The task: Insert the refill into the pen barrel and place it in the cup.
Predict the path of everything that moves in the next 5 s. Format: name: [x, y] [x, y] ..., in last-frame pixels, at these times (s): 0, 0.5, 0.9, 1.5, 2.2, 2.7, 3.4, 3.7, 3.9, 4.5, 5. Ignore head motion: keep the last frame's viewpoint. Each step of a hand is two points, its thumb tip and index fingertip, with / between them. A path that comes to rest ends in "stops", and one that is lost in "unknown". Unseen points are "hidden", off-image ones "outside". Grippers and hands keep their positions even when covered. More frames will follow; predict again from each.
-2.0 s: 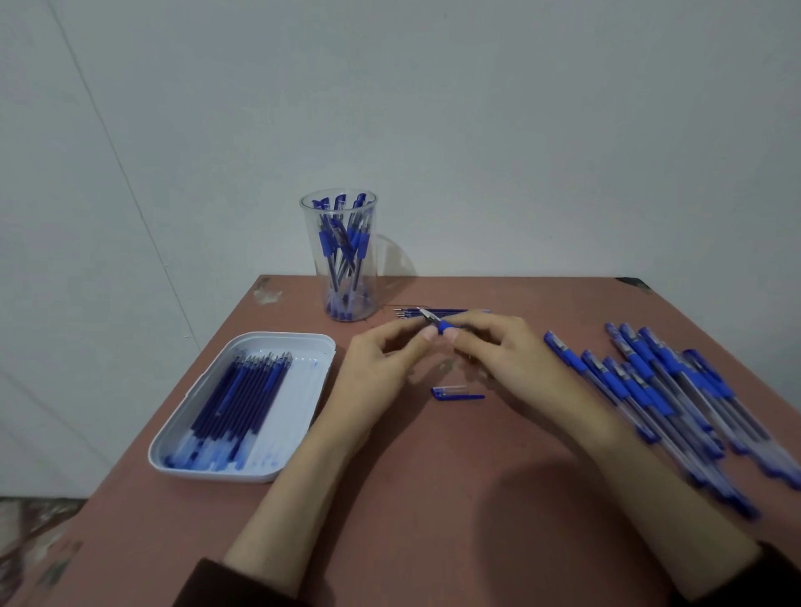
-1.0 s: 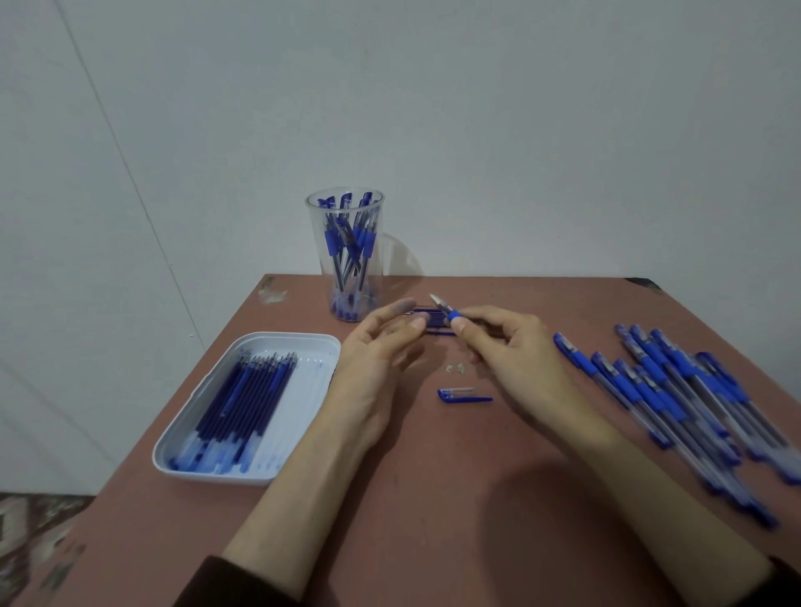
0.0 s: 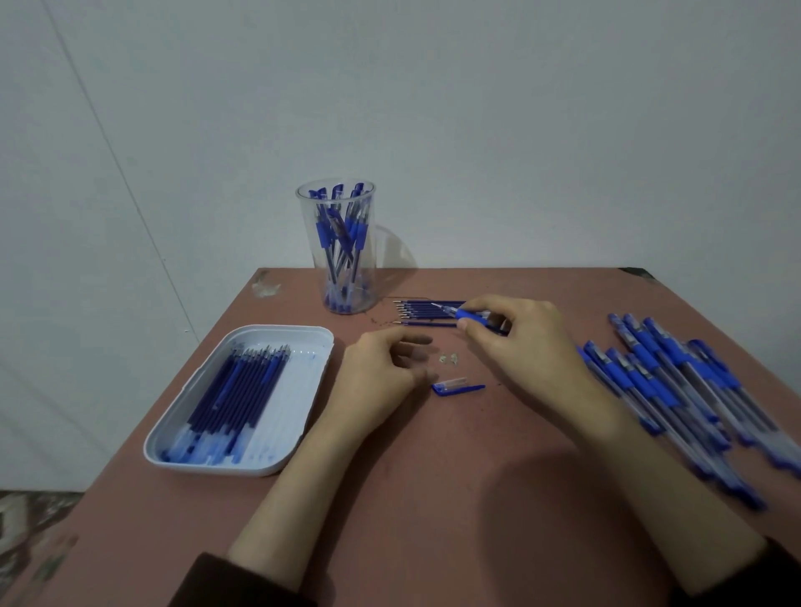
clear pen with blue grip: [486, 323] [508, 320] [490, 313] [466, 311] [444, 354] [449, 343] [471, 328] [464, 327] [479, 310] [491, 322] [471, 329]
metal pen tip cone: hidden [426, 372] [426, 372] [426, 372] [426, 372] [426, 372] [426, 372] [426, 372] [426, 372] [418, 342] [411, 315]
blue ink refill: [444, 308] [442, 314] [422, 308] [422, 311] hidden hidden hidden hidden hidden hidden hidden
blue ink refill: hidden hidden hidden hidden hidden [306, 319] [369, 297] [393, 300] [437, 274] [468, 268] [429, 317]
left hand: [436, 365]/[438, 336] [393, 307]/[393, 298] [386, 302]/[381, 283] [383, 295]/[375, 275] [263, 377]/[253, 393] [302, 315]/[309, 326] [374, 296]/[371, 283] [418, 310]/[417, 298] [432, 334]/[435, 310] [430, 356]/[441, 341] [405, 317]/[401, 297]
right hand: [461, 316]/[455, 311] [495, 325]/[479, 320] [451, 304]/[435, 290] [452, 310]/[438, 309] [421, 348]/[409, 347] [419, 347]/[419, 336] [446, 327]/[436, 321] [435, 324]/[426, 315] [451, 298]/[439, 295] [470, 285]/[453, 283] [445, 325]/[437, 319]

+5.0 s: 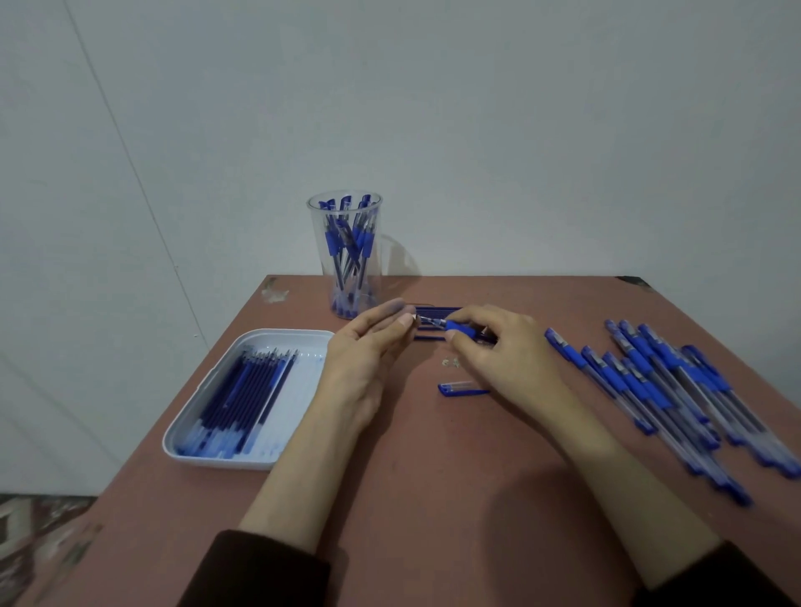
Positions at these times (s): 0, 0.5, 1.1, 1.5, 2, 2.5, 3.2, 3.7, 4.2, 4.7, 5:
clear pen with blue grip: [473, 333] [460, 334] [454, 329] [464, 345] [468, 349] [497, 327] [478, 344] [488, 343] [487, 342] [488, 342] [486, 324]
clear and blue pen cap: [461, 389] [461, 389] [461, 389] [461, 389] [461, 389] [439, 362] [431, 347] [462, 345] [461, 347] [462, 345] [449, 311]
metal pen tip cone: [416, 319] [420, 318] [428, 308] [429, 307] [429, 308] [456, 316] [439, 345] hidden hidden hidden hidden
left hand: [410, 321]/[407, 303] [426, 319]/[408, 281] [438, 308]/[444, 306] [441, 304]/[447, 304] [435, 311]/[444, 311] [450, 368]/[451, 356] [447, 354]/[451, 338] [457, 359]/[462, 325] [455, 364]/[460, 344] [456, 359]/[458, 345] [422, 323]/[420, 308]
right hand: [448, 329]/[440, 324] [439, 327]/[427, 329] [440, 319]/[425, 328] [442, 314]/[430, 339] [446, 320]/[443, 355] [479, 324]/[464, 315] [466, 343]/[442, 335] [429, 332]/[466, 343] [429, 336]/[462, 322] [432, 332]/[461, 323] [460, 319]/[457, 317]

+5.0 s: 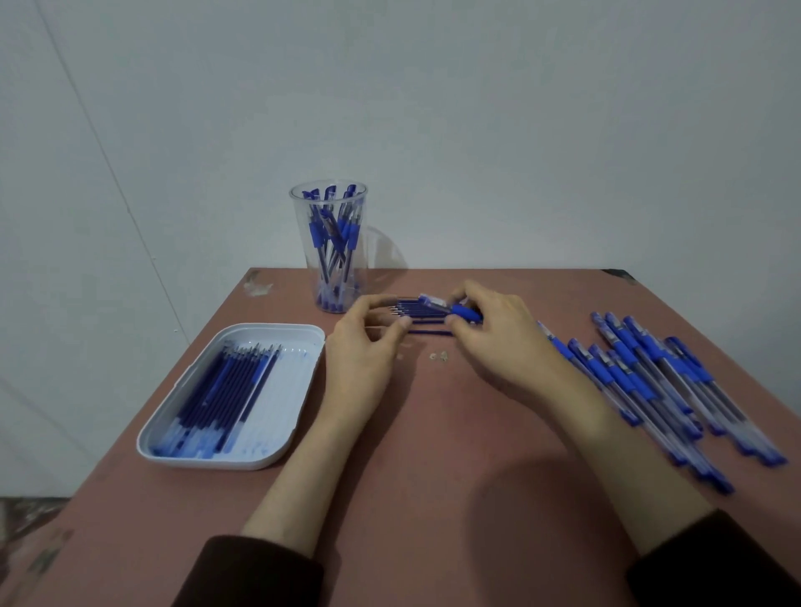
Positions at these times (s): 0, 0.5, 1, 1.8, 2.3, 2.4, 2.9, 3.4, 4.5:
clear pen with blue grip: [473, 317] [432, 277] [373, 113] [341, 241] hidden hidden hidden hidden hidden
clear and blue pen cap: [436, 304] [414, 272] [390, 52] hidden hidden hidden hidden hidden hidden
clear pen with blue grip: [588, 374] [588, 374] [588, 374] [588, 374] [588, 374] [588, 374] [572, 344] [473, 323] [478, 326]
clear and blue pen cap: [544, 333] [544, 333] [544, 333] [544, 333] [544, 333] [544, 333] [525, 303] [441, 324] [416, 345]
left hand: [409, 316]/[406, 301] [386, 322]/[393, 296] [386, 323]/[395, 297] [389, 318]/[394, 294] [401, 330]/[415, 319] [402, 330]/[417, 322] [425, 350]/[441, 352] [398, 348]/[425, 342] [403, 318]/[406, 332]
right hand: [447, 312]/[444, 310] [439, 278]/[417, 267] [381, 102]/[393, 78] [338, 179]/[348, 208] [518, 300]/[525, 304] [542, 329]/[556, 325] [524, 308]/[550, 305] [445, 331]/[451, 326] [463, 331]/[451, 316]

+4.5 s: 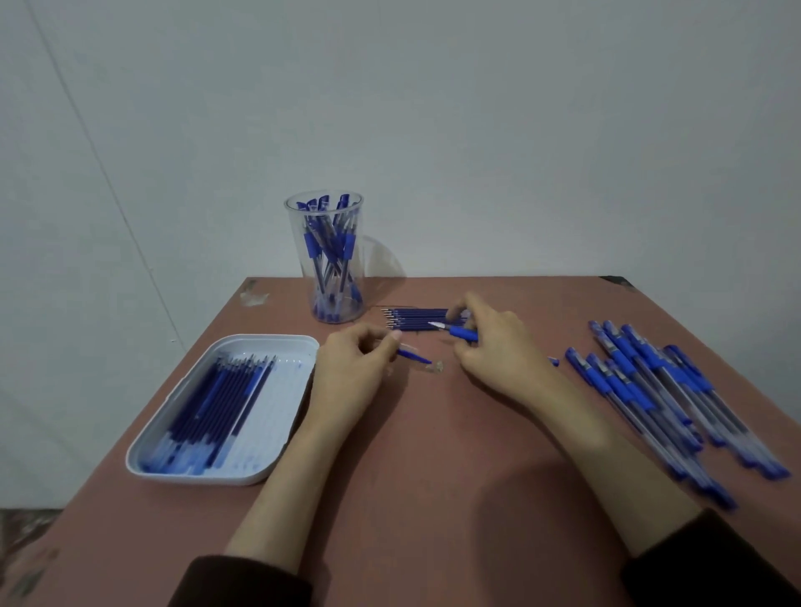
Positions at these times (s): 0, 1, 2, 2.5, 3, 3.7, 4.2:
clear pen with blue grip: [473, 337] [427, 327] [438, 336] [470, 326] [467, 330] [471, 336] [491, 321]
clear and blue pen cap: [412, 355] [432, 391] stops
metal pen tip cone: [437, 324] [395, 306] [399, 333] [401, 353] [405, 365] stops
blue ink refill: hidden hidden hidden [427, 314] [424, 318] [412, 326] [408, 320]
left hand: [398, 328]/[402, 342] [387, 302]/[383, 285] [397, 313]/[396, 327] [408, 359]/[410, 342] [404, 368]/[418, 345] [377, 315]/[380, 312] [368, 307]/[359, 294]
right hand: [459, 341]/[447, 326] [409, 320]/[399, 320] [420, 341]/[411, 332] [442, 327]/[445, 317] [441, 331]/[442, 319] [464, 339]/[450, 334] [460, 305]/[451, 299]

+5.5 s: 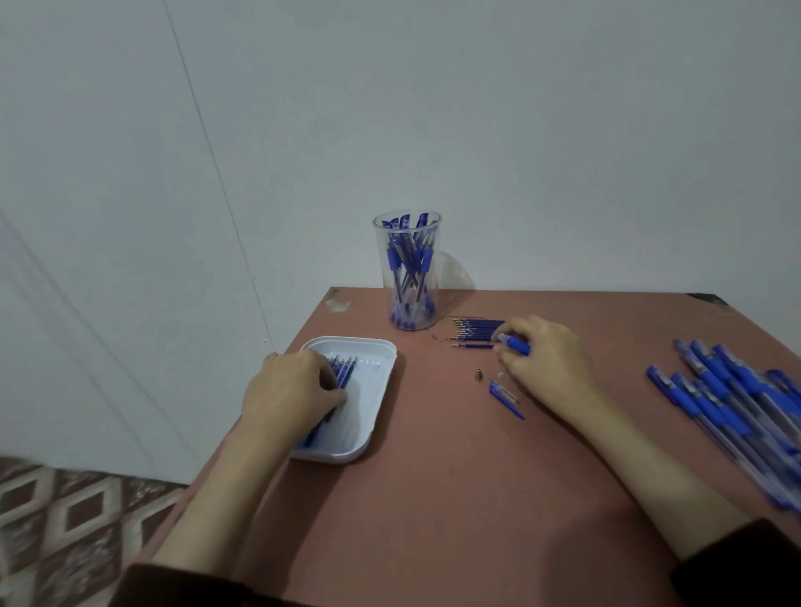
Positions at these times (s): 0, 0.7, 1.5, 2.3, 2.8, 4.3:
clear pen with blue grip: [521, 347] [531, 327] [529, 335] [535, 313] [537, 316] [504, 328]
metal pen tip cone: [479, 374] [479, 374] [479, 374] [479, 374] hidden [473, 302]
blue ink refill: hidden [445, 308] [437, 308] [492, 268] [510, 294] hidden
left hand: [338, 386]/[336, 392] [446, 310]/[442, 291] [442, 308]/[438, 295] [490, 341]/[490, 322] [476, 335]/[478, 319] [494, 301]/[494, 302]
right hand: [500, 341]/[494, 338] [515, 334]/[514, 327] [517, 334]/[498, 326] [511, 315]/[502, 306] [512, 318]/[505, 310] [478, 331]/[469, 322]

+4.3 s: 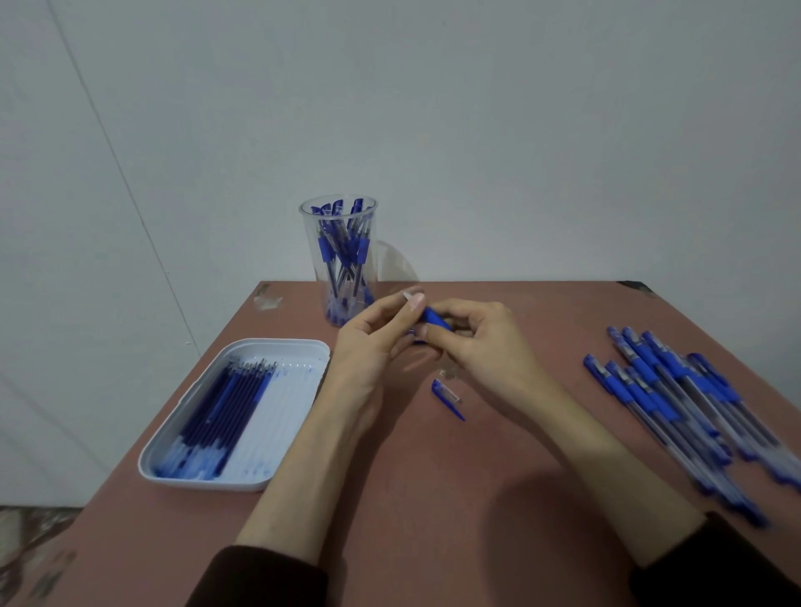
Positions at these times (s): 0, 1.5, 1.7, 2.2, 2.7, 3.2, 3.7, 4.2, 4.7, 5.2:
clear pen with blue grip: [443, 324] [483, 314] [486, 328] [473, 337] [477, 338] [469, 330] [384, 113] [343, 218] [342, 249] hidden
clear and blue pen cap: [447, 398] [430, 365] [414, 346] [423, 342] [448, 334] [436, 318] [402, 58] [346, 171] hidden hidden
metal pen tip cone: [409, 297] [452, 305] [437, 331] hidden hidden hidden hidden hidden hidden hidden
left hand: [431, 296]/[432, 296] [436, 364]/[438, 352] [421, 348]/[423, 336] [437, 348]/[442, 333] [439, 348]/[453, 323] [438, 340]/[434, 306] [382, 317]/[350, 273] [401, 311]/[346, 265] [406, 312]/[349, 266] [441, 346]/[448, 330]
right hand: [416, 328]/[406, 318] [476, 313]/[457, 311] [468, 332]/[453, 330] [444, 332]/[435, 342] [420, 327]/[471, 350] [426, 318]/[449, 333] [397, 76]/[395, 94] [336, 179]/[337, 152] [330, 186]/[333, 205] [548, 319]/[555, 322]

